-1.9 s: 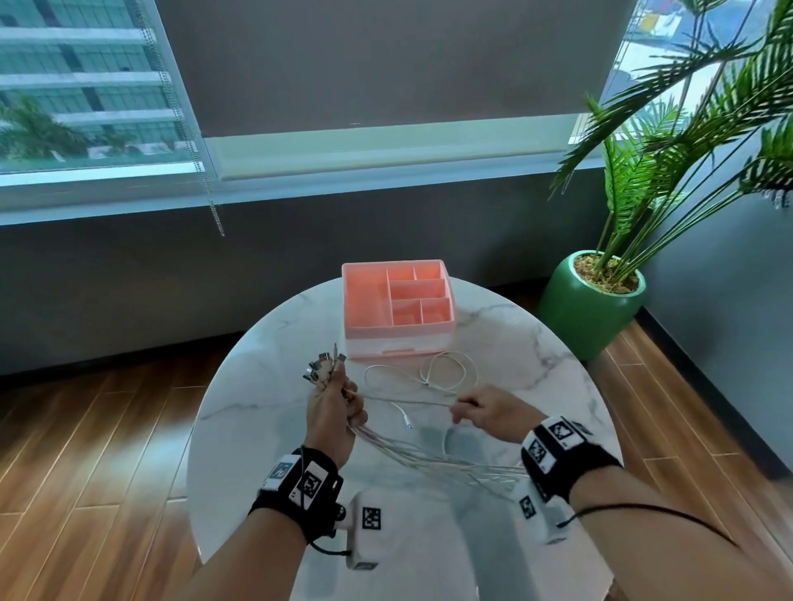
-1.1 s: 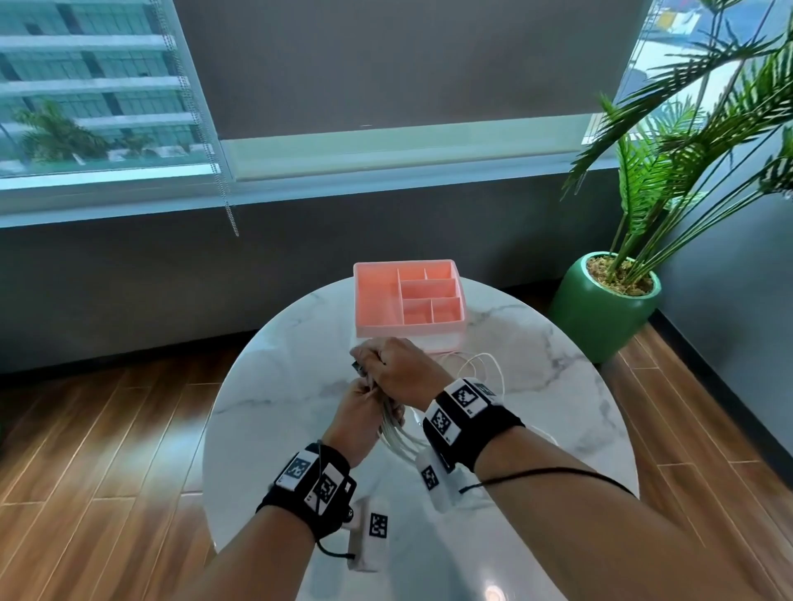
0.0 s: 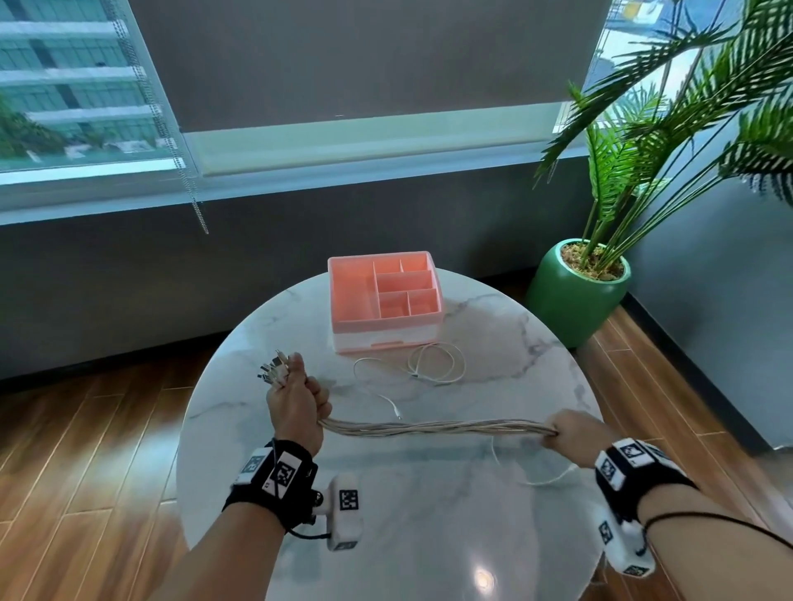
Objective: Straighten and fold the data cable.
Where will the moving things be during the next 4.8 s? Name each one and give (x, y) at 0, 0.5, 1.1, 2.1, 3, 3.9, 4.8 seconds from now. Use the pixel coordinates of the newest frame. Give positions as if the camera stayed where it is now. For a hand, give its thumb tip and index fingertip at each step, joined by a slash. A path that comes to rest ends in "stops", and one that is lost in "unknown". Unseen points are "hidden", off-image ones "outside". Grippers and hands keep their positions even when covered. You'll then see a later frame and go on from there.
bundle of white data cables: (415, 427) (425, 417) (418, 433) (381, 445) (376, 468) (370, 479) (378, 445)
single white data cable: (428, 364) (428, 364) (428, 364) (400, 342) (396, 389) (377, 384) (384, 367)
left hand: (297, 356)/(297, 378) (285, 357)/(288, 380) (276, 355)/(280, 378) (310, 349)/(308, 375) (365, 386)/(364, 397) (357, 392)/(355, 410) (349, 368)/(354, 373)
right hand: (538, 440)/(559, 446) (568, 412)/(596, 433) (563, 472)/(569, 462) (443, 391)/(461, 402) (416, 389)/(411, 384) (409, 387)/(389, 387) (362, 389)/(355, 391)

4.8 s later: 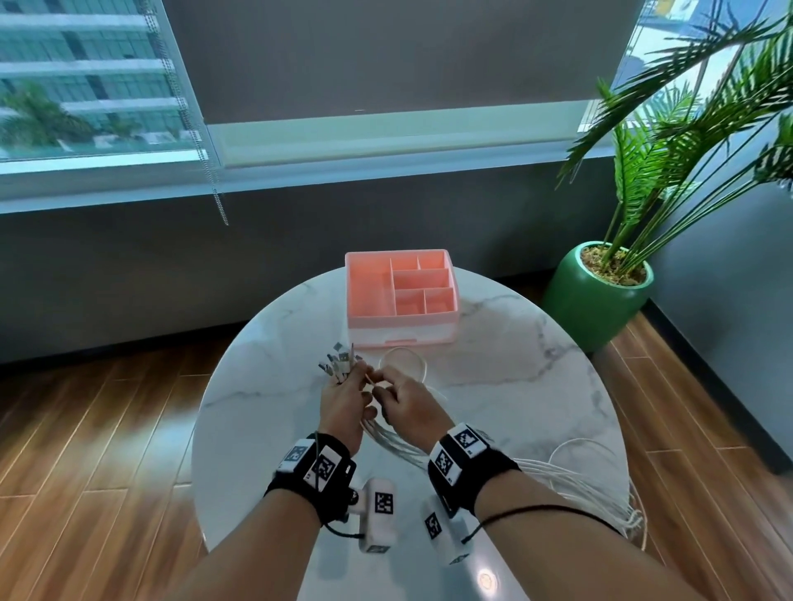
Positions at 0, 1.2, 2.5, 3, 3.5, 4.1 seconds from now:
bundle of white data cables: (390, 442) (399, 458) (366, 420) (416, 428) (445, 449) (372, 398)
single white data cable: (406, 366) (409, 349) hidden hidden hidden hidden
left hand: (364, 364)/(368, 369) (373, 373)/(377, 379) (359, 349)/(367, 366) (313, 341)/(316, 358) (312, 338)/(314, 357) (343, 330)/(342, 352)
right hand: (376, 385)/(369, 387) (424, 355)/(421, 371) (350, 377)/(354, 362) (494, 444)/(537, 452) (663, 443)/(659, 459) (363, 422)/(372, 415)

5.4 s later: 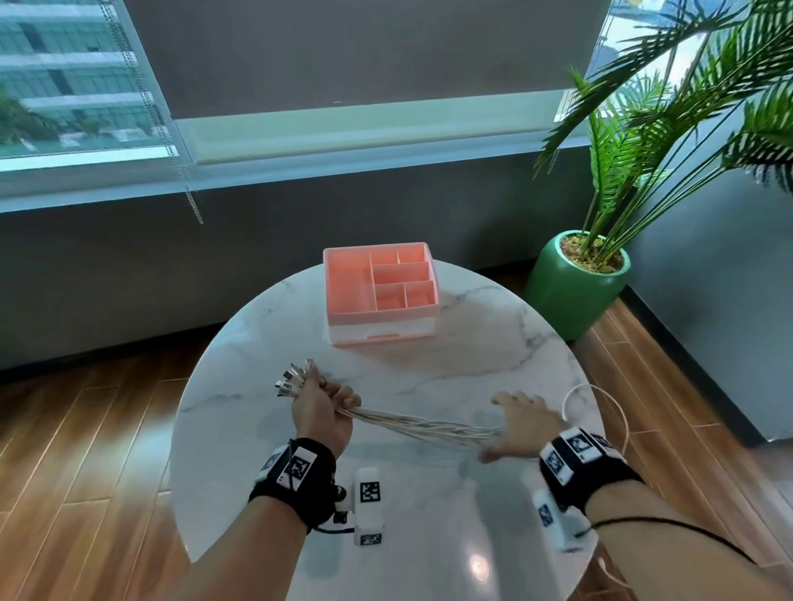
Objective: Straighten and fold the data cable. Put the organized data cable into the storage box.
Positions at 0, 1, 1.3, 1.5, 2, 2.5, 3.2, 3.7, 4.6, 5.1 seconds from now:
bundle of white data cables: (409, 425) (374, 391) (374, 390) (375, 421) (392, 401) (394, 344) (398, 335) (385, 381) (389, 389) (397, 413)
left hand: (314, 363)/(322, 384) (379, 407)/(380, 372) (396, 384)/(390, 402) (404, 392)/(393, 417) (405, 377)/(409, 387) (367, 338)/(355, 372) (369, 344)/(374, 367) (384, 370)/(399, 397) (391, 333)/(388, 367) (390, 313)/(381, 350)
right hand: (478, 458)/(493, 403) (374, 391)/(402, 402) (385, 378)/(412, 394) (394, 374)/(416, 387) (401, 346)/(409, 356) (413, 375)/(445, 386) (441, 352)/(459, 368) (396, 339)/(415, 351) (372, 315)/(402, 332) (385, 321)/(386, 329)

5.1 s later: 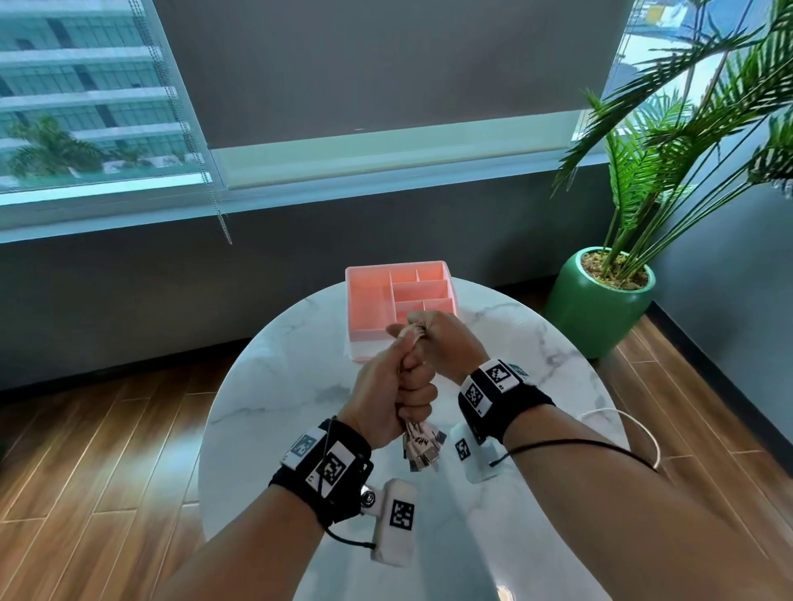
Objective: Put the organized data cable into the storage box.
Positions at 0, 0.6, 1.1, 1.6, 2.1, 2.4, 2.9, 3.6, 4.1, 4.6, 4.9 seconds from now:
bundle of white data cables: (418, 427) (399, 380) (385, 394) (390, 358) (393, 407) (411, 417) (417, 421) (427, 408) (414, 353) (384, 338) (374, 349)
left hand: (411, 330)/(402, 366) (350, 301)/(359, 330) (365, 324)/(376, 359) (336, 306)/(356, 327) (404, 362)/(393, 388) (426, 374)/(427, 415) (441, 382)/(415, 392) (415, 343)/(418, 380) (384, 298)/(385, 336) (342, 284)/(350, 318) (329, 293)/(343, 322)
right hand: (406, 337)/(407, 345) (396, 427)/(404, 429) (401, 452)/(433, 458) (405, 454)/(418, 466) (413, 458)/(433, 456) (434, 409)/(441, 409) (415, 358)/(414, 371) (429, 346)/(437, 359) (427, 384)/(437, 399) (393, 399)/(419, 417) (392, 446)/(397, 454)

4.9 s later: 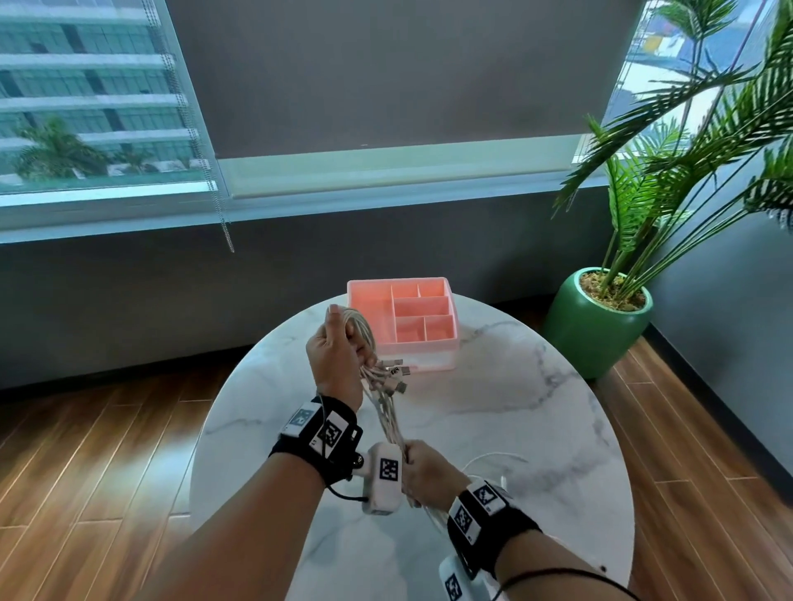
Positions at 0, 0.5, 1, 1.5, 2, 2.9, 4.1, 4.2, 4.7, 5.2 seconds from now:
bundle of white data cables: (374, 366) (373, 384) (402, 424) (416, 432) (425, 415) (407, 362) (393, 379) (397, 379) (408, 418) (403, 410)
left hand: (332, 308)/(345, 338) (334, 329)/(346, 357) (414, 379)/(403, 408) (443, 407)/(426, 416) (439, 372)/(431, 390) (385, 310)/(380, 333) (422, 371)/(396, 369) (421, 373)/(401, 379) (435, 443)/(436, 426) (418, 407)/(408, 406)
right hand: (389, 464)/(394, 473) (399, 498)/(409, 502) (408, 444)/(417, 446) (416, 391)/(429, 376) (414, 348)/(417, 377) (414, 390)/(418, 409) (414, 460)/(415, 457) (413, 450)/(412, 449) (435, 432)/(427, 431) (448, 347)/(444, 352)

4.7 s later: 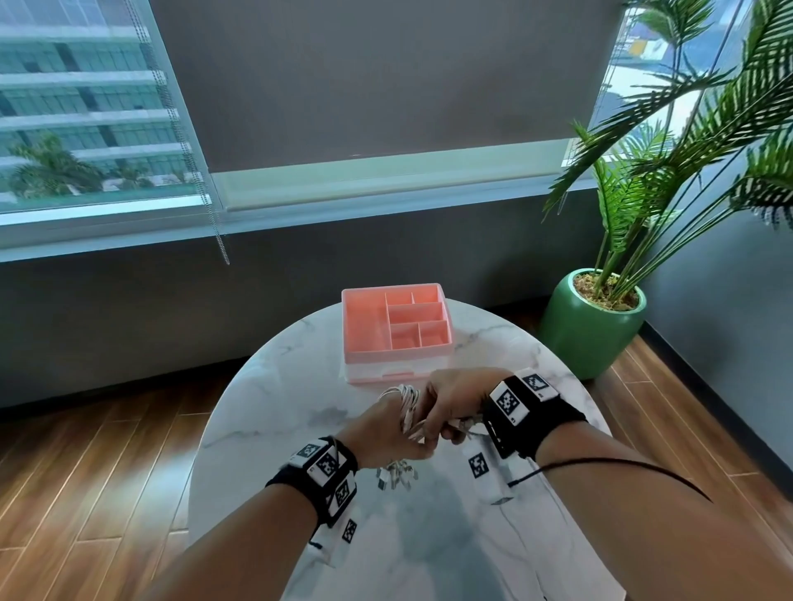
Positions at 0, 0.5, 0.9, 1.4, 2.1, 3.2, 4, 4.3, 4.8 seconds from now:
bundle of white data cables: (403, 424) (398, 417) (390, 372) (369, 358) (395, 410) (402, 391) (359, 365) (400, 413) (403, 387)
left hand: (430, 448)/(431, 431) (412, 413)/(403, 412) (391, 349)/(389, 354) (375, 341)/(378, 355) (411, 378)/(409, 412) (397, 356)/(400, 377) (370, 347)/(373, 369) (395, 362)/(405, 405) (401, 360)/(397, 376)
right hand: (429, 437)/(422, 437) (440, 352)/(437, 357) (440, 367)/(434, 395) (394, 441)/(390, 443) (416, 399)/(409, 395) (441, 377)/(431, 387) (377, 435)/(374, 448) (401, 377)/(405, 377) (434, 347)/(426, 352)

